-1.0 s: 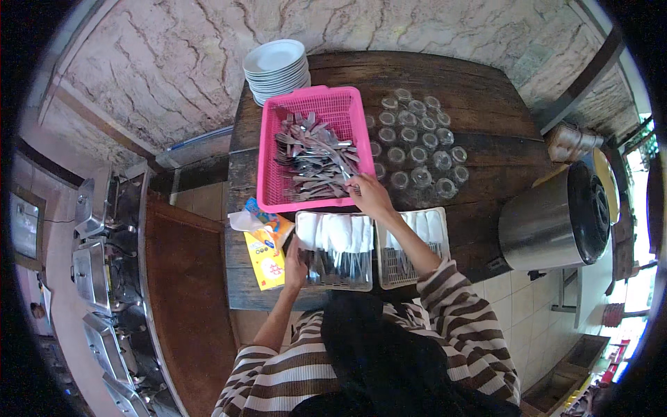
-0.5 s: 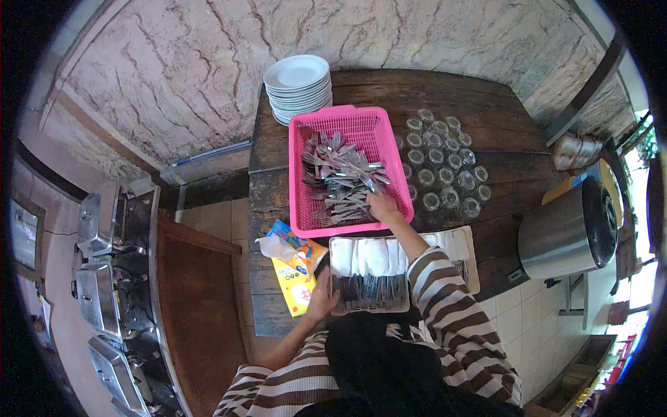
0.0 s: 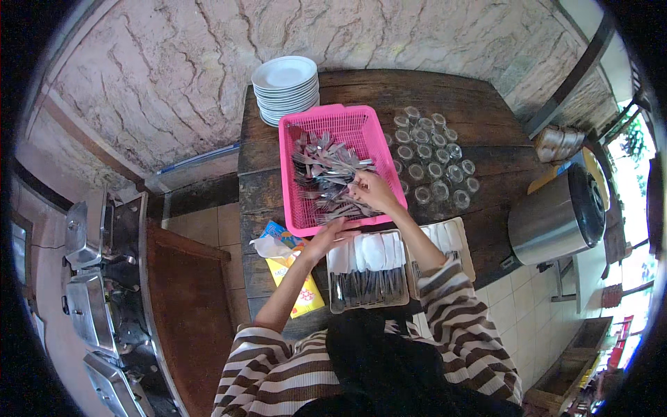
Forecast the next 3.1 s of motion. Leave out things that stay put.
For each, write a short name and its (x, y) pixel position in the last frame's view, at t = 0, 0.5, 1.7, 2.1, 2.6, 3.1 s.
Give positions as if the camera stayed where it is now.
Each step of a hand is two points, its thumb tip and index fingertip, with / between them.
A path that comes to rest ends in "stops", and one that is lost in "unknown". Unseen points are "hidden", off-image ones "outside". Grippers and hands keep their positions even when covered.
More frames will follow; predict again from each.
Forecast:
metal fork: (344, 167) (305, 191) (315, 222) (337, 222) (350, 243) (352, 245)
metal spoon: hidden hidden (332, 182) (346, 199) (365, 232) (357, 241)
left hand: (341, 219)/(349, 216) (305, 191)/(310, 185) (319, 233)/(323, 229) (343, 227)/(344, 217) (356, 248)/(354, 246) (360, 254)/(359, 251)
right hand: (351, 189)/(356, 190) (349, 196)/(349, 193) (338, 196)/(340, 189) (378, 214)/(380, 205) (383, 257)/(382, 249) (376, 258)/(375, 244)

